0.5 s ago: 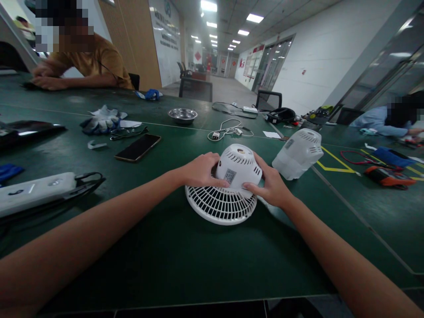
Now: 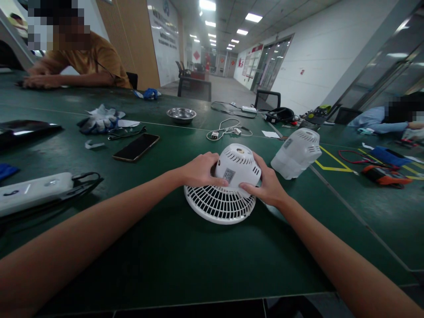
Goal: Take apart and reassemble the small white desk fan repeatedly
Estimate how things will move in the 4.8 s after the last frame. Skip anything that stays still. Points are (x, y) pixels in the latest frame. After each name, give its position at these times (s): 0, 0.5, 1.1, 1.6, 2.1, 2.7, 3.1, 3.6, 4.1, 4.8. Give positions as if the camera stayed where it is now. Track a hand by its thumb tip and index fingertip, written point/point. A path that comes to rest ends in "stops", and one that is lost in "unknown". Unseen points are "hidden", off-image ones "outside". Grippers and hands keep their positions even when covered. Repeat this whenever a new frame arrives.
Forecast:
white round fan grille with motor: (220, 196) (221, 193) (226, 193) (225, 194) (224, 179) (231, 163) (231, 167) (222, 162) stops
white vented motor cover: (238, 168) (238, 168) (236, 171) (234, 172) (241, 159) (248, 162) (264, 153) (264, 164) (264, 164) (281, 159)
white vented motor cover: (304, 145) (304, 145) (304, 145) (304, 145) (304, 145) (304, 145) (304, 145) (306, 144) (307, 141) (311, 131)
white vented motor cover: (294, 156) (294, 156) (294, 156) (294, 156) (294, 156) (294, 156) (294, 156) (295, 153) (295, 152) (300, 142)
white vented motor cover: (286, 166) (286, 166) (286, 166) (286, 166) (286, 166) (286, 166) (284, 164) (283, 162) (284, 159) (290, 151)
right hand: (240, 185)/(246, 149) (238, 192)/(249, 148) (241, 191)/(243, 155) (237, 194)/(241, 156) (241, 180)/(256, 145) (255, 162)/(244, 165) (262, 161)/(271, 146) (283, 156)/(301, 141) (290, 154)/(313, 151) (289, 152)/(313, 144)

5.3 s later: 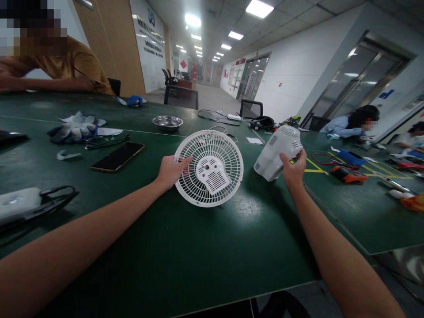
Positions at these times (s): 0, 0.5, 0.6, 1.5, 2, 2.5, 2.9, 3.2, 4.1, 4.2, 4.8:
white round fan grille with motor: (209, 169) (210, 167) (209, 168) (209, 167) (209, 167) (210, 174) (203, 187) (203, 188) (202, 192) (201, 195) (200, 197)
white vented motor cover: (288, 141) (288, 142) (288, 142) (245, 163) (238, 160) (238, 160) (238, 160) (237, 162) (218, 170) stops
left hand: (193, 158)/(191, 160) (192, 158)/(191, 160) (192, 158)/(191, 160) (191, 156)/(191, 159) (184, 151)/(186, 161) (173, 142)/(191, 159) (193, 161)/(196, 166) (193, 162)/(196, 166) (205, 186)/(211, 164) (205, 188)/(211, 168) (205, 187)/(213, 168)
right hand: (281, 153)/(295, 146) (279, 154)/(298, 147) (279, 154)/(298, 146) (237, 171)/(249, 161) (236, 167)/(230, 167) (230, 176)/(236, 158) (220, 189)/(226, 164) (236, 173)/(246, 153) (222, 185)/(230, 153) (222, 188)/(228, 154) (221, 190)/(228, 151)

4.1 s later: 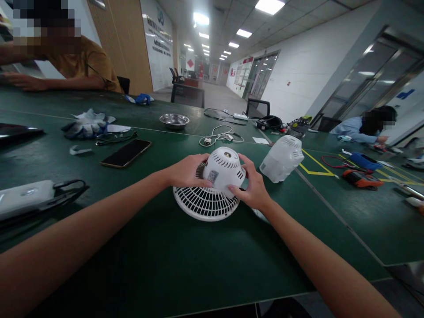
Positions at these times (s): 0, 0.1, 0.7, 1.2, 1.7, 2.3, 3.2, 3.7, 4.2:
white round fan grille with motor: (207, 192) (206, 195) (205, 197) (209, 195) (213, 195) (214, 199) (215, 185) (221, 168) (221, 169)
white vented motor cover: (224, 170) (223, 172) (222, 172) (226, 174) (227, 174) (225, 178) (232, 166) (237, 170) hidden
left hand: (211, 186)/(217, 164) (210, 188)/(216, 168) (211, 188)/(218, 168) (213, 184)/(220, 161) (223, 202)/(225, 146) (219, 201)/(227, 157) (197, 151)/(202, 159) (201, 154)/(201, 160) (203, 158)/(200, 162)
right hand: (227, 186)/(237, 154) (227, 189)/(235, 154) (226, 191)/(234, 152) (224, 199)/(232, 157) (232, 196)/(235, 161) (232, 199)/(232, 163) (232, 185)/(244, 153) (240, 168)/(229, 175) unknown

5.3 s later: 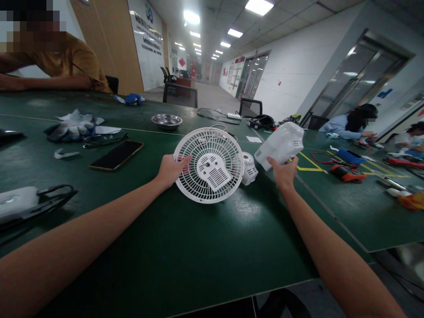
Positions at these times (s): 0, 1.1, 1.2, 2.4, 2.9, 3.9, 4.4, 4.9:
white round fan grille with motor: (209, 165) (210, 166) (210, 165) (210, 166) (210, 166) (218, 163) (202, 183) (202, 186)
white vented motor cover: (248, 168) (264, 167) stops
white vented motor cover: (290, 139) (288, 139) (288, 139) (276, 139) (246, 161) (241, 158) (237, 156) (237, 161)
left hand: (192, 158)/(191, 159) (192, 157)/(192, 159) (192, 158)/(192, 159) (192, 158)/(192, 159) (192, 158)/(192, 159) (176, 143)/(192, 161) (186, 156)/(195, 161) (192, 162)/(197, 164)
right hand: (269, 158)/(286, 153) (273, 159)/(291, 152) (277, 155)/(295, 148) (271, 155)/(289, 143) (238, 171)/(248, 165) (237, 168)/(239, 157) (221, 189)/(233, 161) (237, 170)/(246, 153)

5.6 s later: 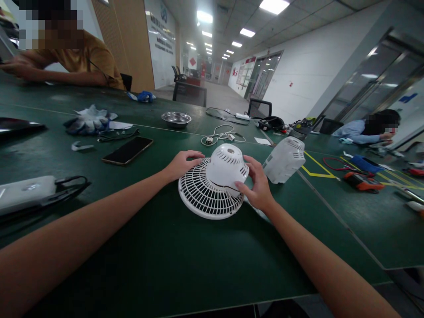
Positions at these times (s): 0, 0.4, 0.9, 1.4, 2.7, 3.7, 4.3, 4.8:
white round fan grille with motor: (211, 188) (210, 192) (209, 197) (209, 197) (219, 194) (220, 174) (229, 175) (228, 173)
white vented motor cover: (228, 167) (230, 169) (228, 172) (228, 173) (227, 174) (244, 158) (246, 173) (252, 170)
left hand: (204, 160)/(206, 157) (217, 183)/(222, 164) (215, 185)/(220, 168) (215, 187)/(221, 168) (219, 194)/(227, 153) (187, 144)/(202, 146) (210, 148)/(205, 152) (209, 158)/(206, 157)
right hand: (235, 183)/(244, 157) (237, 185)/(242, 156) (235, 186)/(239, 155) (232, 190)/(237, 155) (232, 195)/(236, 158) (243, 170)/(248, 160) (248, 169)/(240, 174) unknown

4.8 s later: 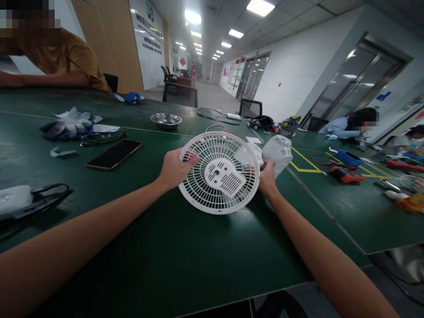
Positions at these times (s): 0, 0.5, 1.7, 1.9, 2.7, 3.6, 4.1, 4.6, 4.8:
white round fan grille with motor: (219, 173) (205, 164) (205, 164) (205, 163) (206, 164) (206, 164) (210, 166) (211, 176) (203, 185)
white vented motor cover: (276, 156) (276, 156) (271, 148) (275, 151) (282, 150) stops
white vented motor cover: (264, 168) (264, 168) (264, 157) (269, 160) (275, 159) stops
white vented motor cover: (243, 169) (248, 166) (257, 164) (264, 169) hidden (267, 168) stops
white vented motor cover: (280, 148) (281, 148) (282, 138) (287, 141) (270, 143) (239, 158) stops
left hand: (200, 159)/(196, 158) (188, 157)/(185, 157) (187, 158)/(186, 157) (187, 158)/(185, 157) (188, 157)/(186, 157) (187, 154)/(186, 156) (180, 147)/(183, 155) (178, 144)/(188, 166) (188, 154)/(188, 169)

